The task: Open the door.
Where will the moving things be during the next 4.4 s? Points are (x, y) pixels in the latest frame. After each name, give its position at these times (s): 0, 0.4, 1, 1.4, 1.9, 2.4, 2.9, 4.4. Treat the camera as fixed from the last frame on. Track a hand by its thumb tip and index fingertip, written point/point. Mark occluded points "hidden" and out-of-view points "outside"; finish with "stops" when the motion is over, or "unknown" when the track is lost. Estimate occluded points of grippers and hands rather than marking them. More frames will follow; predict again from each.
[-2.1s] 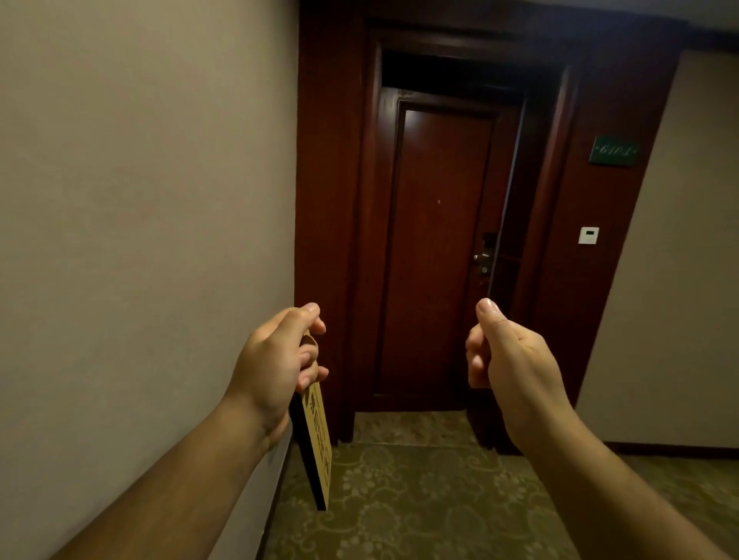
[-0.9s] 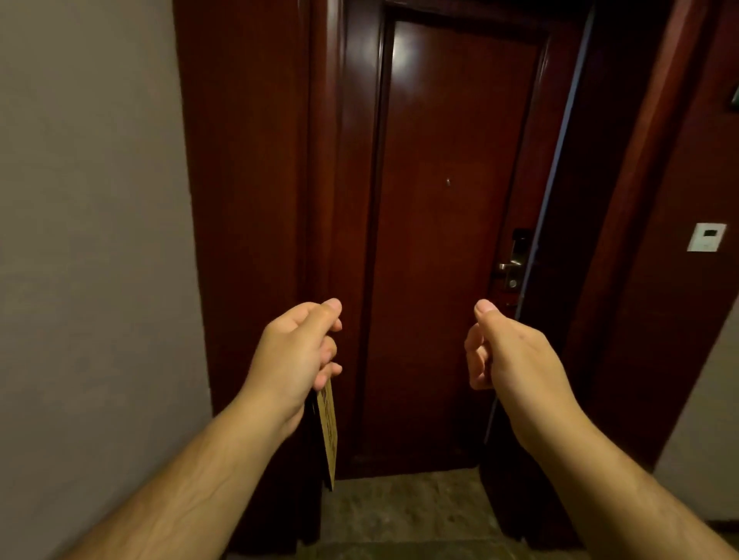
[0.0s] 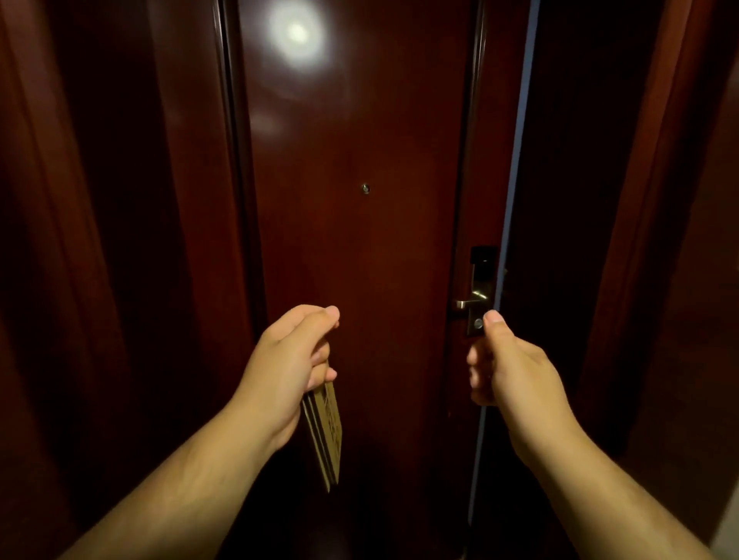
dark red wooden door with lever handle: (364, 277) (364, 277) (364, 277) (364, 277) (398, 276) (400, 278) (380, 273) (272, 252)
bunch of wooden door hangers: (326, 425) (385, 367) (432, 323) (439, 325) (443, 332) (430, 319) (407, 313) (323, 280)
left hand: (333, 308)/(343, 325) (392, 299)/(396, 317) (435, 282)/(443, 297) (440, 282)/(449, 304) (455, 297)/(459, 314) (446, 287)/(448, 309) (422, 282)/(425, 297) (317, 258)/(322, 270)
right hand: (494, 311)/(464, 364) (492, 304)/(475, 335) (504, 290)/(492, 307) (490, 288)/(482, 301) (489, 292)/(479, 306) (474, 285)/(467, 298) (444, 273)/(439, 284) (323, 252)/(324, 260)

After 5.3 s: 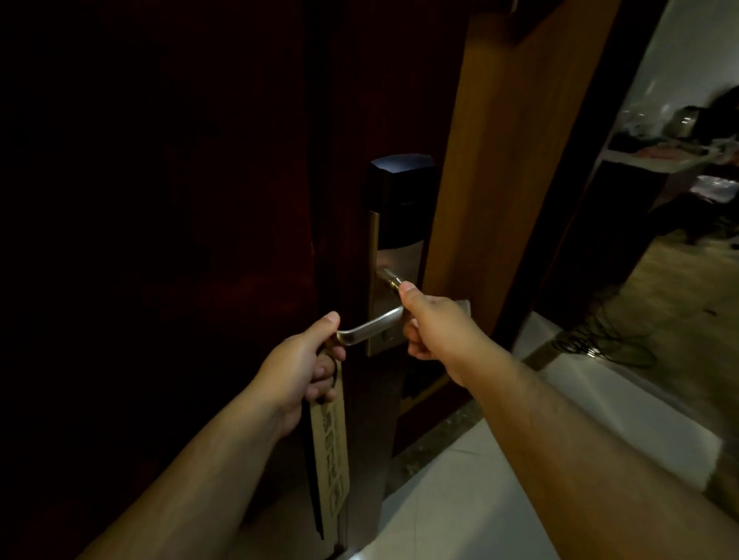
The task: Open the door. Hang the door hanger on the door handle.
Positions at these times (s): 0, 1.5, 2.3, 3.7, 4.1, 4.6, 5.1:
dark red wooden door with lever handle: (225, 266) (127, 325) (130, 338) stops
bunch of wooden door hangers: (329, 445) (358, 476) (359, 548) (313, 551) outside outside (322, 526)
wooden Do Not Disturb door hanger: hidden hidden (350, 458) (388, 351) (382, 393) (366, 399) (361, 383)
left hand: (335, 314)/(346, 353) (299, 349)/(334, 365) (201, 457)/(266, 469) (247, 418)/(279, 408) (236, 440)/(269, 429) (234, 440)/(269, 434) (259, 414)/(292, 412)
right hand: (404, 283)/(392, 308) (416, 299)/(393, 340) (407, 511)/(358, 404) (404, 358)/(402, 325) (385, 364)/(381, 355) (372, 357)/(362, 344) (369, 352)/(365, 344)

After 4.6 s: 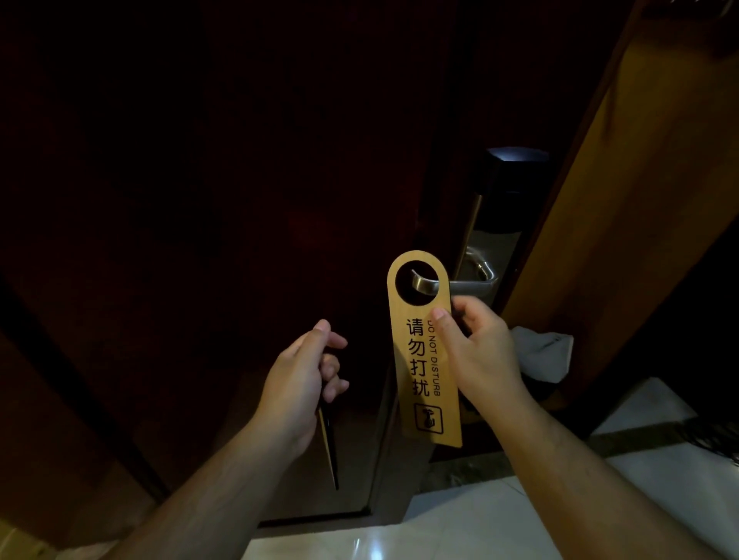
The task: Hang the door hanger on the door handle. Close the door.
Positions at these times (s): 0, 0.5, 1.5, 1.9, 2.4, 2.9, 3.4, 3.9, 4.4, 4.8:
dark red wooden door with lever handle: (277, 242) (277, 242) (330, 240) (339, 239) (340, 248) (334, 238) (335, 219) (335, 219) (338, 215) (324, 204)
bunch of wooden door hangers: (327, 433) (362, 420) (419, 381) (425, 376) (417, 372) (413, 363) (391, 357) (400, 360) (381, 355) (342, 364)
wooden Do Not Disturb door hanger: (424, 349) (426, 339) (479, 339) (477, 332) (476, 328) (464, 327) stops
left hand: (322, 329)/(344, 340) (342, 322)/(364, 335) (422, 278)/(438, 304) (428, 268)/(440, 293) (426, 269)/(436, 296) (426, 267)/(433, 299) (426, 272)/(428, 310) (426, 273)/(429, 312) (426, 276)/(427, 315) (425, 281)/(423, 316)
right hand: (438, 311)/(434, 301) (438, 310)/(436, 305) (507, 305)/(502, 314) (508, 294)/(492, 303) (506, 289)/(500, 300) (491, 262)/(475, 290) (488, 265)/(469, 292) (490, 266)/(466, 292) (494, 268)/(470, 294) (493, 273)/(471, 299)

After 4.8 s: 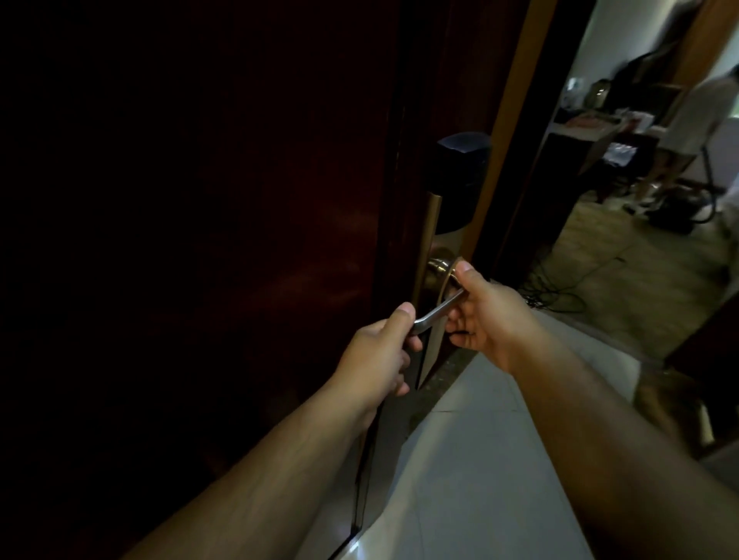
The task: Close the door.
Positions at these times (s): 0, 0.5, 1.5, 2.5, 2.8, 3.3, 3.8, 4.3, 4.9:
dark red wooden door with lever handle: (242, 260) (279, 260) (381, 342) hidden hidden hidden hidden hidden hidden
bunch of wooden door hangers: (365, 450) (393, 491) outside hidden hidden hidden hidden hidden hidden
left hand: (409, 304)/(421, 342) (445, 343)/(466, 390) outside unknown
right hand: (458, 264)/(441, 298) (502, 295)/(481, 333) outside unknown

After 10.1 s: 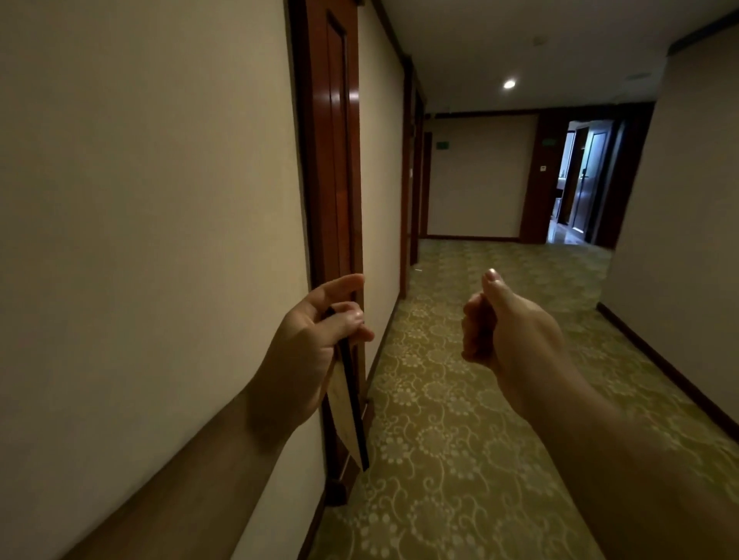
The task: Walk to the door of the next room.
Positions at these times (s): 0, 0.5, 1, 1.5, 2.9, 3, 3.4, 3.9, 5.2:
bunch of wooden door hangers: (348, 398) (396, 286) (414, 246) (424, 228) (425, 202) (423, 203) (424, 199) (434, 196) (431, 191)
left hand: (357, 311)/(364, 282) (397, 242)/(408, 234) (424, 215)/(430, 218) (425, 202)/(429, 209) (422, 186)/(426, 190) (420, 186)/(424, 190) (422, 184)/(425, 188) (432, 183)/(435, 186) (428, 183)/(430, 185)
right hand: (489, 275)/(465, 308) (472, 228)/(459, 248) (468, 211)/(460, 225) (457, 200)/(453, 210) (448, 184)/(444, 192) (446, 184)/(442, 191) (446, 181)/(442, 187) (454, 180)/(451, 185) (444, 180)/(441, 183)

